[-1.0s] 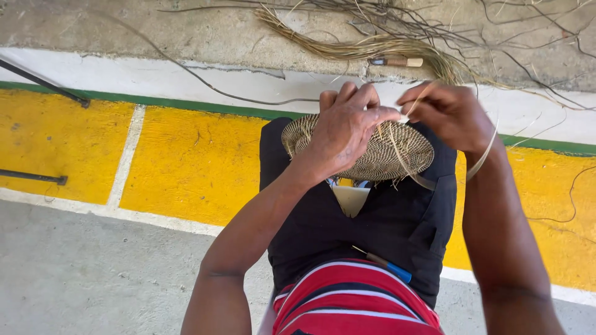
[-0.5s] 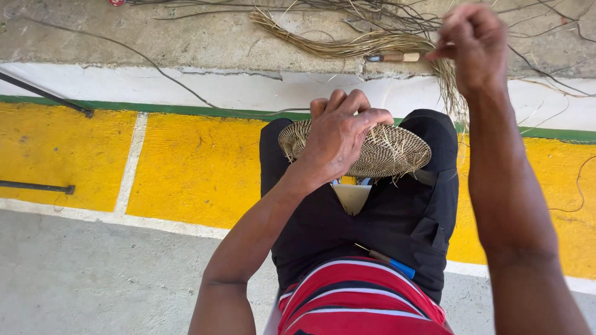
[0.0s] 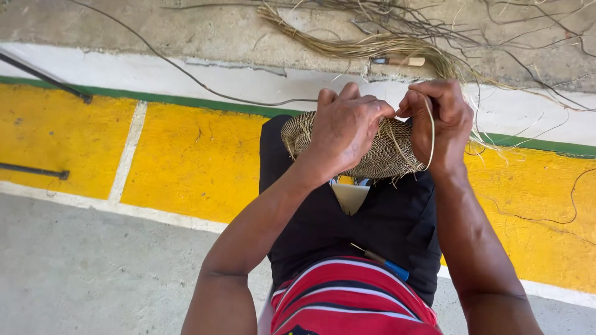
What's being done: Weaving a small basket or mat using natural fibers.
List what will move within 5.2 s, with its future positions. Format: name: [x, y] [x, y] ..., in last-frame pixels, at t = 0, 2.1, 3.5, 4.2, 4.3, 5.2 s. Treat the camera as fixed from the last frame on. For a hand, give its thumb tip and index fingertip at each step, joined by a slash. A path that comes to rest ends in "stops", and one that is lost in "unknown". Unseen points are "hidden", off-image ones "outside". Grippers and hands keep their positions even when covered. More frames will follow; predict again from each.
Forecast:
pale fiber weaving strand: [431, 126] hidden [414, 40] [403, 40] [406, 41] [414, 37]
long dark vine strand: [177, 67] [172, 69] [189, 64] [190, 70] [190, 74] [192, 76]
left hand: [377, 121]/[391, 115] [380, 107]/[390, 104] [381, 115]/[393, 106] [381, 115]/[382, 112] [379, 118]/[381, 113] [383, 114]/[383, 114]
right hand: [414, 92]/[418, 93] outside [392, 121]/[400, 119] stops

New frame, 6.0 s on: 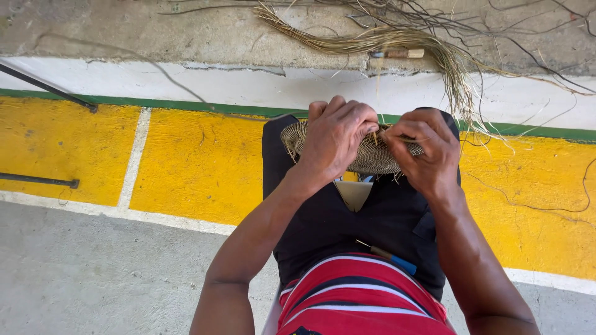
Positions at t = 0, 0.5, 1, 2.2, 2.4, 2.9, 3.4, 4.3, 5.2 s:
pale fiber weaving strand: [382, 56] [426, 99] [464, 181] [413, 128] [390, 48] [403, 80] [420, 47] [419, 36] [457, 162]
long dark vine strand: [170, 80] [149, 73] [169, 80] [180, 75] [179, 76] [179, 72] [175, 83] [177, 77] [174, 68]
left hand: [377, 129]/[374, 123] [374, 134]/[376, 124] [379, 132]/[388, 117] [371, 131]/[393, 123] [376, 128]/[391, 120] [379, 127]/[396, 118] [379, 111]/[383, 105] [365, 115]/[383, 106] [370, 122]/[390, 110]
right hand: [384, 136]/[392, 129] [387, 105]/[382, 95] [411, 107]/[415, 107] [419, 55]/[406, 73] outside [423, 17]/[412, 34] outside [408, 117]/[419, 113] [389, 107]/[382, 95]

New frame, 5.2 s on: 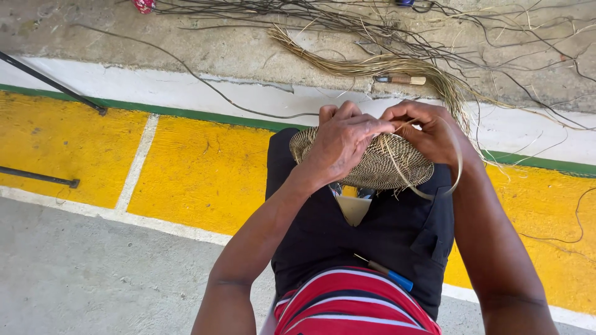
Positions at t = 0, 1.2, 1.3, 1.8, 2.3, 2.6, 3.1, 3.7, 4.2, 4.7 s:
pale fiber weaving strand: [456, 181] [419, 61] [416, 61] [404, 62] [411, 55] [416, 50] [435, 65] [433, 69] [433, 75] [458, 191]
long dark vine strand: [196, 77] [215, 80] [218, 82] [218, 80] [218, 84] [218, 80] [218, 80] [213, 83] [209, 81] [186, 80]
right hand: [393, 126]/[387, 115] [450, 10]/[435, 25] [418, 73]/[407, 73] [406, 16]/[396, 26] unknown

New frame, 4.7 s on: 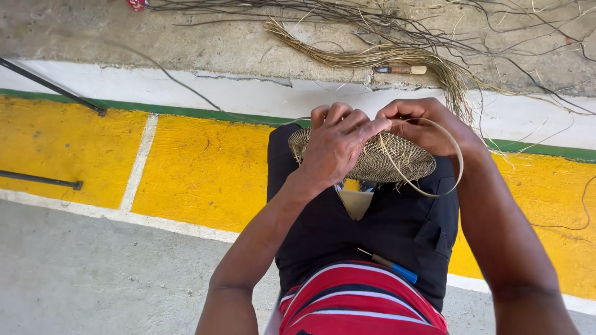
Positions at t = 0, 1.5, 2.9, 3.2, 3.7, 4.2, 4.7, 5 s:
round woven fiber mat: [362, 154] [363, 154] [356, 151] [353, 151] [352, 150] [356, 165] [359, 157] [362, 158]
pale fiber weaving strand: [456, 184] [434, 53] [420, 47] [418, 48] [410, 52] [419, 222] [377, 125] [376, 108]
long dark vine strand: [172, 79] [202, 88] [206, 106] [207, 102] [190, 100] [201, 130] [221, 122] [209, 109]
left hand: [368, 138]/[390, 122] [379, 127]/[391, 122] [368, 117]/[373, 110] [368, 119]/[372, 111] [368, 122]/[364, 118] [359, 156]/[355, 147] [366, 136]/[367, 129] [368, 137]/[370, 133]
right hand: [391, 123]/[383, 119] [394, 36]/[386, 53] [397, 130]/[404, 129] [383, 130]/[387, 126] [380, 133]/[384, 128] [374, 145]/[366, 141] [379, 101]/[367, 97] [383, 71]/[378, 82]

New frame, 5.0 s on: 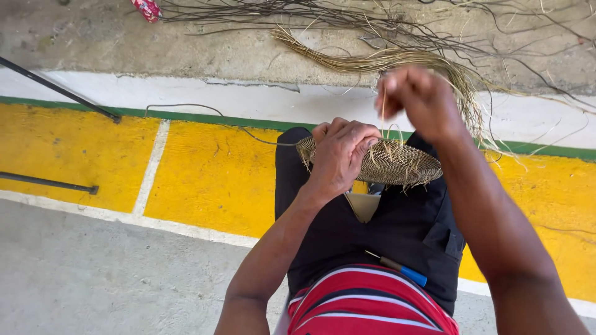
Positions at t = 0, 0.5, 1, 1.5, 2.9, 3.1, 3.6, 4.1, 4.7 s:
round woven fiber mat: [370, 161] [374, 156] [373, 155] [374, 175] [374, 175] [375, 157] [387, 137] [406, 160] [404, 160]
pale fiber weaving strand: [384, 112] [389, 109] [375, 99] [418, 149] [439, 190] [452, 153] [392, 174] [446, 227] [426, 226]
long dark vine strand: [222, 115] [218, 100] [214, 118] [232, 153] [172, 128] [179, 92] [380, 77] [494, 86] [486, 85]
left hand: [376, 140]/[378, 136] [375, 134]/[391, 124] [372, 135]/[389, 129] [349, 172]/[349, 159] [372, 169]/[358, 155] [391, 181]/[375, 164] [382, 156]/[372, 138] [418, 190]/[419, 169] [410, 183]/[409, 169]
right hand: [391, 75]/[385, 86] [392, 79]/[385, 86] [346, 23]/[353, 35] [430, 148]/[422, 142] [400, 185]/[414, 170] [410, 161]/[423, 156] [367, 184]/[375, 162] [463, 160]/[455, 149] [421, 167]/[420, 157]

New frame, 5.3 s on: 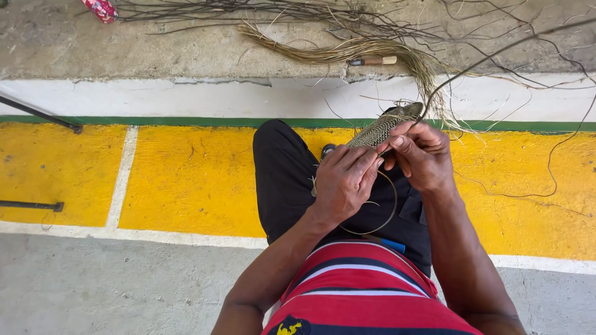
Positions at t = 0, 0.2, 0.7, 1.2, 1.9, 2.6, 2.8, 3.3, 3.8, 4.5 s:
round woven fiber mat: [371, 144] [369, 148] [371, 150] [371, 151] [373, 152] [372, 152] [371, 152] [370, 151] [366, 150] [359, 151]
pale fiber weaving strand: [393, 209] [394, 216] [396, 221] [404, 228] [401, 230] [400, 231] [397, 229] [397, 228] [381, 224] [365, 222]
long dark vine strand: [470, 67] [450, 67] [499, 67] [547, 71] [537, 67] [543, 72] [506, 68] [534, 66] [547, 71] [544, 151]
left hand: [380, 162]/[379, 148] [380, 163]/[379, 151] [385, 168]/[385, 155] [430, 157]/[426, 147] [430, 160]/[428, 152] [425, 156]/[425, 150] [424, 154]/[425, 149] [429, 155]/[423, 147] [432, 154]/[418, 145] [420, 145]/[401, 142]
right hand: [397, 138]/[394, 129] [412, 131]/[407, 118] [430, 118]/[427, 112] [442, 123]/[455, 106] [458, 125]/[462, 109] [467, 118]/[467, 104] [469, 121]/[466, 106] [478, 112]/[471, 102] [474, 116]/[474, 124] [459, 139]/[454, 138]

